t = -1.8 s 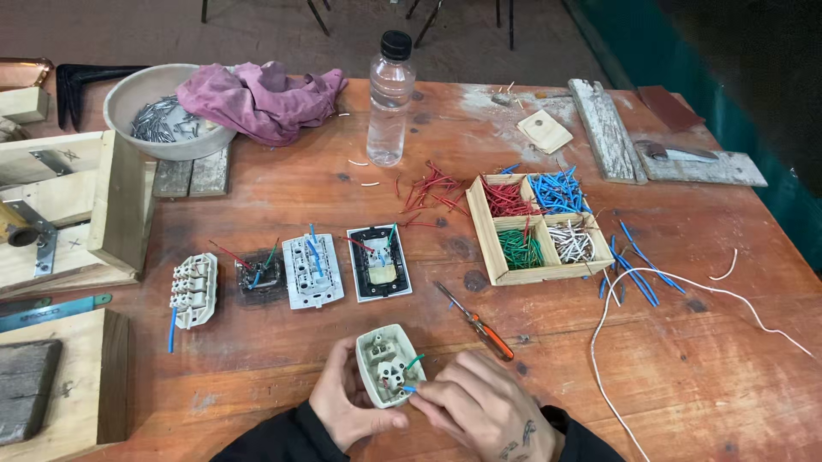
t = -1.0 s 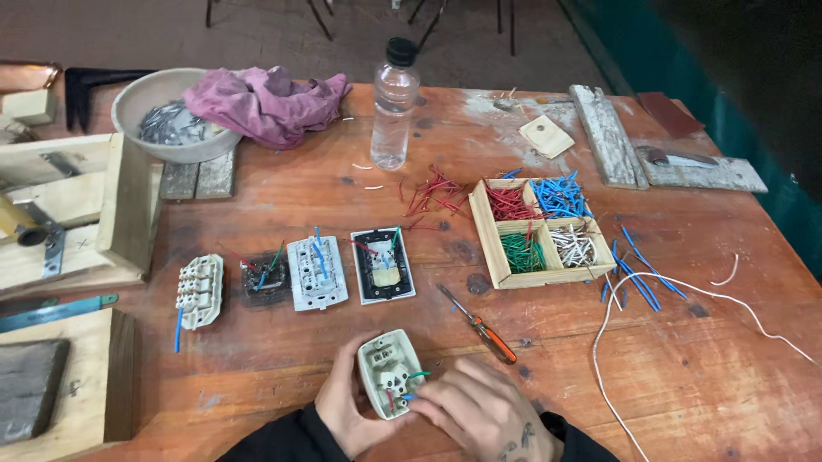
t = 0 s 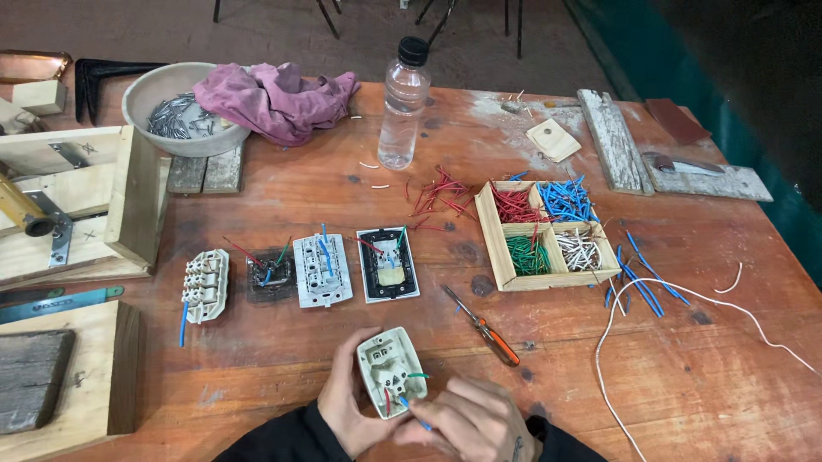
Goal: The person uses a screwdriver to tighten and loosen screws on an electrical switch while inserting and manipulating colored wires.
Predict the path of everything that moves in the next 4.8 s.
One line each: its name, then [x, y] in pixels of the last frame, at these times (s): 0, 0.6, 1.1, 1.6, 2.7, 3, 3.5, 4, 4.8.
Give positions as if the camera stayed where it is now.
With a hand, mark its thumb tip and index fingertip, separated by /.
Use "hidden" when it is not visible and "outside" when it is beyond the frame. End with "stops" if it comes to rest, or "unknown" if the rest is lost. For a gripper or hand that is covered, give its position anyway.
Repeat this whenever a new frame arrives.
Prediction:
orange-handled screwdriver: [484, 327] [485, 327] [491, 328] [403, 357] [404, 352] [403, 357] [399, 360] [410, 354] [432, 362]
short blue wire: [414, 412] [411, 403] stops
left hand: [419, 415]/[378, 334] [409, 411]/[375, 324] [409, 405]/[378, 324] [406, 407]/[376, 324] [403, 404]/[371, 324] [405, 402]/[375, 324] [404, 402]/[376, 324] [403, 403]/[375, 323] [410, 409]/[384, 326]
right hand: [401, 425]/[416, 403] [485, 365]/[499, 324] [521, 327]/[509, 301] [415, 376]/[403, 327] [408, 365]/[398, 322] [448, 354]/[395, 333] [426, 370]/[400, 360] [408, 365]/[404, 334] [396, 383]/[454, 358]

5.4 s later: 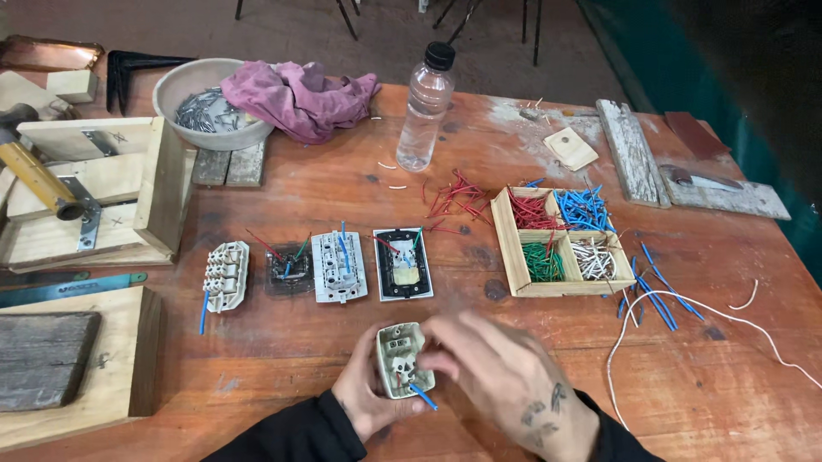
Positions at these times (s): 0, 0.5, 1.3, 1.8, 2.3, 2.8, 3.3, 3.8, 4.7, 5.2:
orange-handled screwdriver: [429, 357] [418, 364] [419, 367] [439, 359] [426, 364] [443, 357] [432, 351] [421, 365] [448, 361] [436, 354]
left hand: [418, 408]/[401, 328] [416, 399]/[385, 323] [418, 401]/[394, 327] [422, 408]/[392, 327] [419, 402]/[397, 329] [423, 410]/[395, 331] [419, 399]/[383, 322] [419, 409]/[393, 329] [422, 406]/[391, 326] [417, 402]/[389, 324]
right hand: [425, 358]/[428, 332] [444, 368]/[418, 357] [435, 376]/[418, 343] [411, 360]/[466, 362] [471, 363]/[426, 343] [421, 371]/[478, 355] [445, 373]/[438, 325] [422, 357]/[431, 349] [417, 367]/[461, 360] [434, 361]/[441, 335]

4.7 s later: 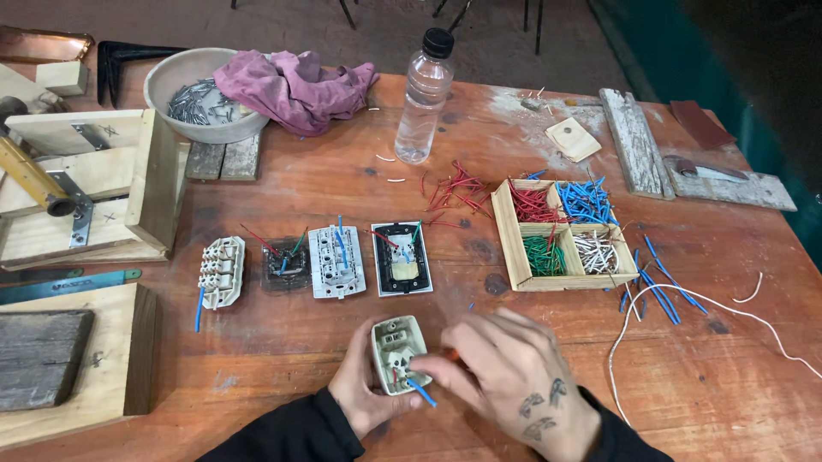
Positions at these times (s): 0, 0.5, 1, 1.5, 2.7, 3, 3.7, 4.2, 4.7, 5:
cream electrical switch box: [401, 355] [398, 353] [396, 352] [398, 360] [402, 354] [404, 358] [403, 362] [406, 374] [409, 380] [410, 379]
orange-handled screwdriver: [446, 357] [433, 351] [417, 362] hidden [514, 335] stops
short blue wire: [421, 391] [421, 389] [419, 387] [420, 397] [412, 392] [415, 394] [415, 400] [416, 416] [420, 422] [424, 418]
short red wire: hidden hidden hidden hidden hidden hidden hidden [469, 300] [459, 323] [455, 327]
left hand: [419, 402]/[389, 321] [415, 399]/[386, 319] [413, 393]/[378, 319] [419, 407]/[388, 312] [409, 395]/[383, 309] [413, 400]/[390, 314] [411, 409]/[394, 321] [415, 413]/[398, 327] [420, 417]/[405, 332] [425, 423]/[403, 336]
right hand: [412, 365]/[457, 358] [429, 359]/[436, 332] [443, 384]/[410, 365] [533, 332]/[513, 322] [521, 271]/[520, 269] [537, 218]/[536, 216] [437, 215]/[442, 210] [474, 305]/[472, 288] [462, 331]/[446, 309] [467, 324]/[453, 321]

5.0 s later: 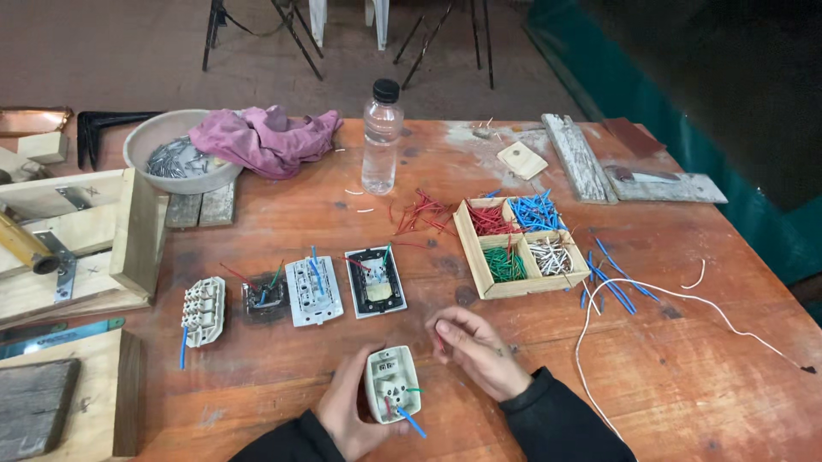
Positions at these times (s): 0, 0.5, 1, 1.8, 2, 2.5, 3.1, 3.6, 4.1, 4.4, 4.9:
cream electrical switch box: [393, 384] [422, 402] stops
short red wire: [432, 332] [421, 338] [427, 336] [432, 349] [430, 347] hidden hidden [444, 360] [441, 379] [438, 376] [434, 371]
left hand: [414, 429]/[386, 350] [375, 443]/[370, 352] [428, 349]/[414, 342] [434, 361]/[422, 350] [429, 353]/[411, 355] [431, 359]/[424, 363] [436, 367]/[418, 372] [440, 364]/[423, 367] [433, 353]/[412, 418] [433, 361]/[412, 387] [439, 380]/[427, 388]
right hand: [442, 328]/[429, 328] [434, 335]/[430, 332] [435, 338]/[433, 337] [445, 338]/[438, 342] [441, 341]/[436, 345] [442, 351]/[442, 355] [448, 360]/[447, 373] [452, 351]/[456, 369] [453, 379]/[461, 389] [451, 380]/[448, 394] [461, 387]/[457, 393]

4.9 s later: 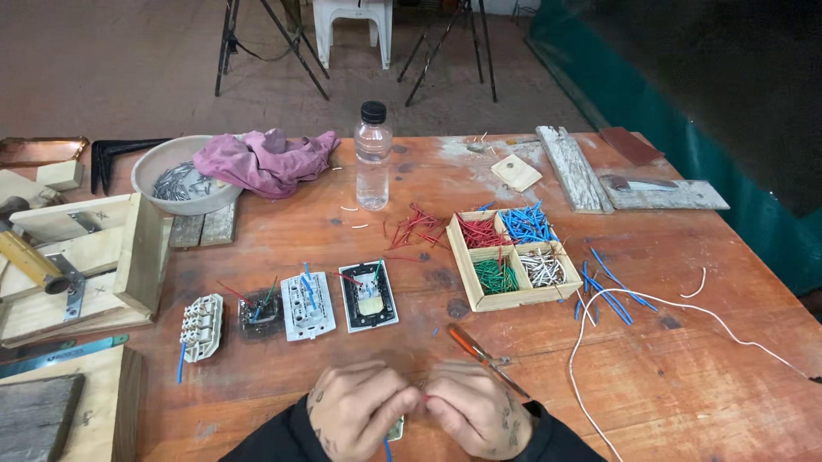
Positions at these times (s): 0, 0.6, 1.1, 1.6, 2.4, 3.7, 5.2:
cream electrical switch box: [394, 426] [394, 426] [394, 426] [394, 426] [394, 426] [394, 426] [399, 393]
short blue wire: [388, 450] [388, 450] [388, 450] [388, 450] [388, 450] [388, 450] [418, 433]
short red wire: [411, 387] [406, 382] [413, 382] [416, 380] [410, 390] [429, 366] [433, 333]
left hand: [413, 396]/[404, 404] [390, 350]/[379, 422] [399, 358]/[399, 416] [406, 364]/[398, 411] [405, 365]/[400, 409] [395, 359]/[408, 375] [418, 434]/[388, 359]
right hand: [433, 402]/[433, 409] [428, 386]/[424, 372] [426, 386]/[424, 379] [428, 387]/[425, 382] [426, 397]/[422, 396] [438, 367]/[436, 362] [442, 332]/[430, 321]

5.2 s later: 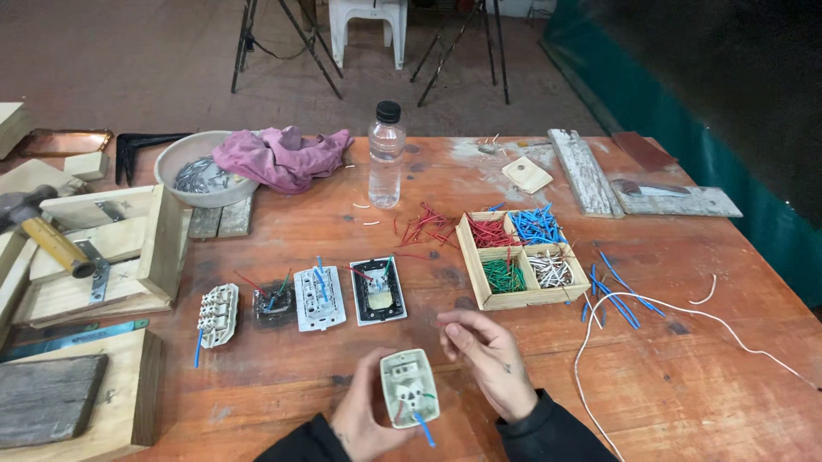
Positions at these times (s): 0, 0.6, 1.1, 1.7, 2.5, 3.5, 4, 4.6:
short red wire: [443, 331] [415, 380] [409, 380] [407, 380] [410, 382] [410, 378] [413, 377] [413, 369]
left hand: [426, 430]/[398, 356] [420, 434]/[394, 367] [418, 432]/[393, 364] [422, 428]/[392, 362] [424, 430]/[393, 363] [423, 422]/[409, 369] [420, 435]/[399, 363] [419, 435]/[390, 361]
right hand: [452, 331]/[440, 320] [425, 370]/[414, 380] [417, 378]/[408, 380] [413, 377]/[414, 373] [411, 383]/[423, 379] [409, 382]/[432, 383] [409, 379]/[430, 379] [412, 371]/[413, 363]

